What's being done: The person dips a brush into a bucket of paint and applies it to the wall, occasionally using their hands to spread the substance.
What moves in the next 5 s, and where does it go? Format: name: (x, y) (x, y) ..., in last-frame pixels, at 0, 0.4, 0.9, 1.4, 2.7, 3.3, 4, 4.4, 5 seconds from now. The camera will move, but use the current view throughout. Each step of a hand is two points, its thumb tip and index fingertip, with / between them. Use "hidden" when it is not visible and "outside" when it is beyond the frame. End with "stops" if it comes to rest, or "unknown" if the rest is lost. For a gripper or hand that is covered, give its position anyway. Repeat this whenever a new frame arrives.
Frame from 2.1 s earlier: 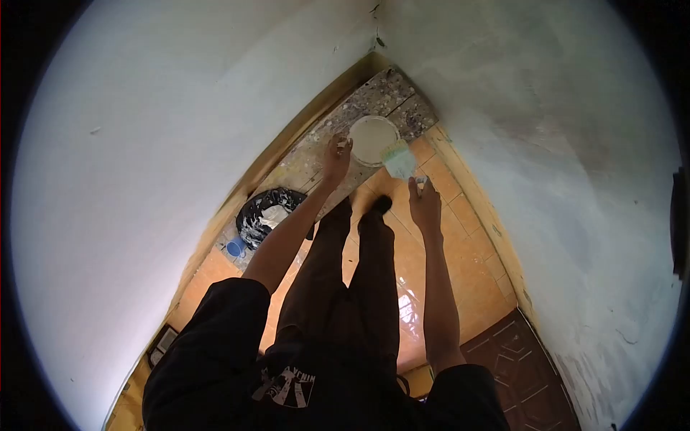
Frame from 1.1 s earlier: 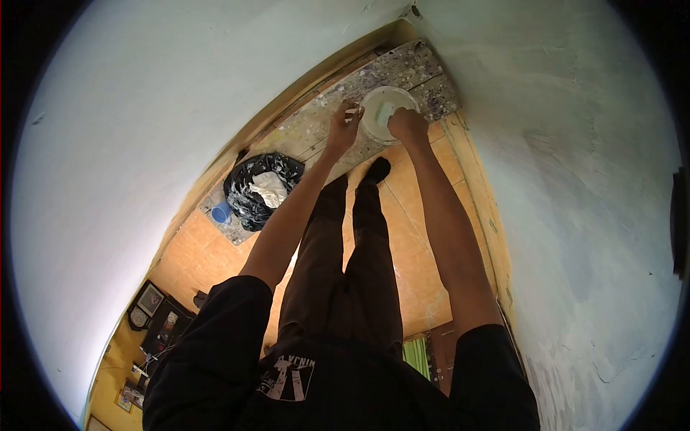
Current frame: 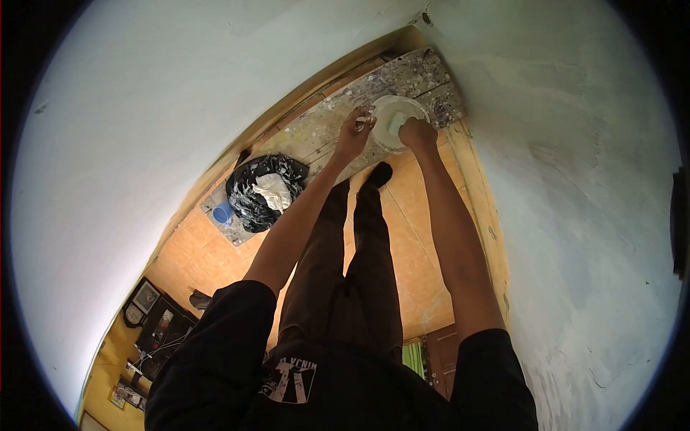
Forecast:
wide green paintbrush: (399, 123) (396, 121) (394, 120) (396, 120) (396, 122) (398, 118) (398, 117) (396, 120) (402, 139)
right hand: (406, 129)/(408, 130) (403, 126)/(406, 126) (399, 127)/(404, 125) (403, 128)/(406, 128) (402, 125)/(412, 127) (403, 125)/(411, 126) (400, 124)/(409, 125) (401, 128)/(413, 131) (408, 154)/(409, 167)

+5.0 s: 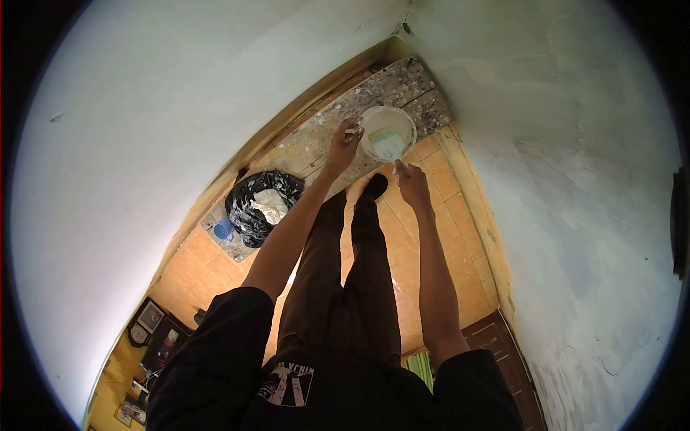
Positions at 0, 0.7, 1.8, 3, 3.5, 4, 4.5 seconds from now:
wide green paintbrush: (389, 147) (436, 168) hidden hidden hidden hidden hidden
left hand: (362, 130)/(360, 120) (353, 131)/(346, 115) unknown
right hand: (396, 161)/(398, 173) (434, 203)/(425, 210) unknown

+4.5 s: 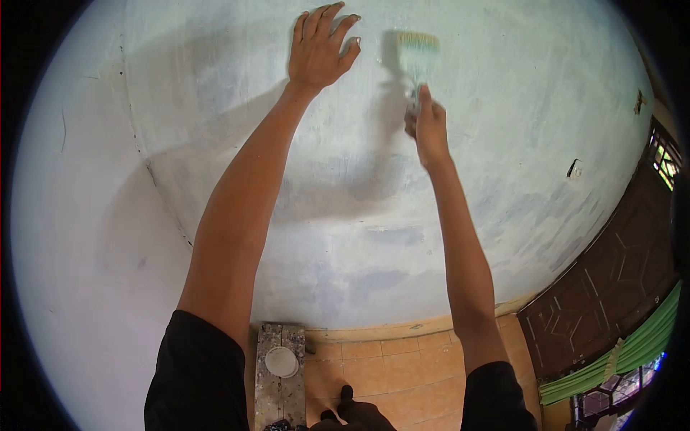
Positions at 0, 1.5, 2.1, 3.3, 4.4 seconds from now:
wide green paintbrush: (418, 59) (377, 308) (320, 398) outside outside
left hand: (356, 39)/(355, 16) (324, 302)/(316, 293) (323, 428)/(313, 428) outside outside
right hand: (420, 89)/(411, 111) (387, 324)/(387, 340) (334, 403)/(347, 407) outside outside

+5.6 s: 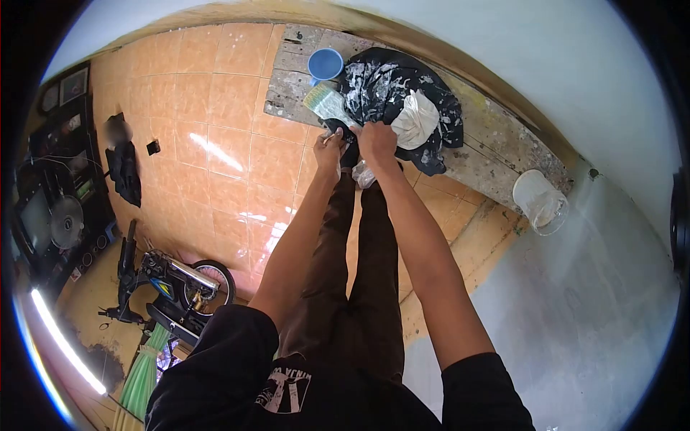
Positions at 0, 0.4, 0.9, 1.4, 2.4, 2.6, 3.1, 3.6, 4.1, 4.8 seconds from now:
wide green paintbrush: (328, 105) (329, 104) (328, 106) (331, 105) (359, 104) (367, 107) (367, 110) (403, 121) (500, 175) (553, 236)
left hand: (339, 129)/(336, 130) (339, 128)/(341, 138) (339, 131)/(342, 136) (340, 131)/(344, 131) (339, 133)/(340, 132) (338, 133)/(338, 134) (337, 133)/(335, 131) (342, 135)/(334, 131) (425, 151)/(422, 145) (553, 207)/(550, 196)
right hand: (353, 127)/(370, 135) (356, 134)/(361, 131) (359, 142)/(363, 127) (360, 142)/(362, 128) (374, 142)/(381, 136) (372, 144)/(379, 141) (368, 133)/(369, 142) (401, 148)/(398, 157) (492, 200)/(487, 197) (550, 249)/(549, 248)

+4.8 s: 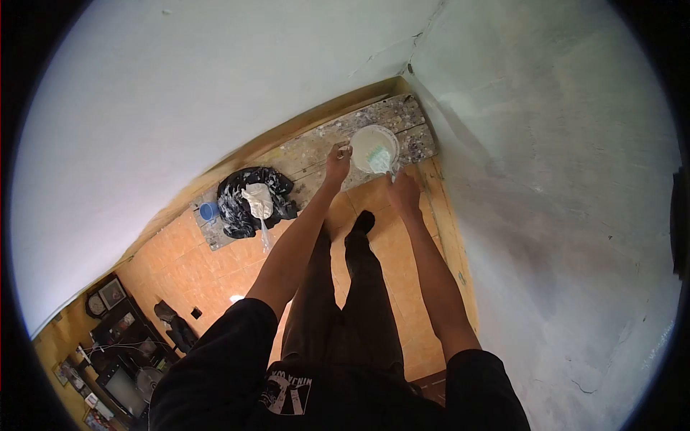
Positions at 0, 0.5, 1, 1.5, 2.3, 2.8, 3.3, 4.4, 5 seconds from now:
wide green paintbrush: (379, 161) (367, 150) (371, 154) (372, 149) (370, 146) (373, 146) (373, 146) (379, 147) (385, 153)
left hand: (351, 148)/(348, 144) (354, 143)/(349, 139) (352, 141)/(349, 137) (353, 141)/(349, 136) (362, 123)/(361, 123) (362, 123)/(359, 127) (362, 123)/(359, 128) (348, 134)/(345, 137) (328, 172)/(325, 171)
right hand: (388, 171)/(400, 168) (371, 154)/(381, 149) (374, 159)/(385, 150) (375, 153)/(382, 143) (374, 147)/(376, 147) (378, 148)/(381, 144) (377, 148)/(381, 143) (386, 142)/(390, 147) (393, 152)/(395, 151)

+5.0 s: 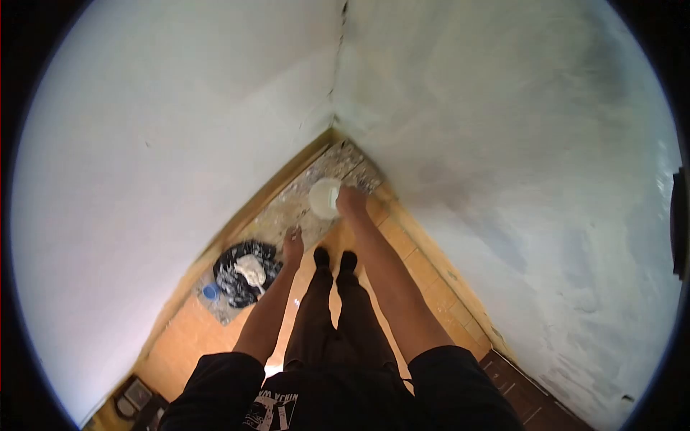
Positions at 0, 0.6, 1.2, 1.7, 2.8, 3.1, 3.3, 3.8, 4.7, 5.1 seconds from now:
wide green paintbrush: (335, 198) (333, 202) (330, 198) (330, 198) (321, 207) (332, 200) (356, 188) (574, 189) hidden hidden
left hand: (298, 228)/(296, 228) (312, 213)/(307, 209) (319, 210)/(317, 213) (331, 205)/(336, 213) (317, 227)/(314, 223) (322, 221)/(320, 217) (345, 213)/(342, 209) (541, 222)/(536, 217) unknown
right hand: (341, 195)/(343, 194) (338, 205)/(346, 195) (334, 205)/(345, 204) (332, 206)/(338, 213) (362, 206)/(361, 209) (492, 219)/(491, 218) (591, 270)/(591, 260) unknown

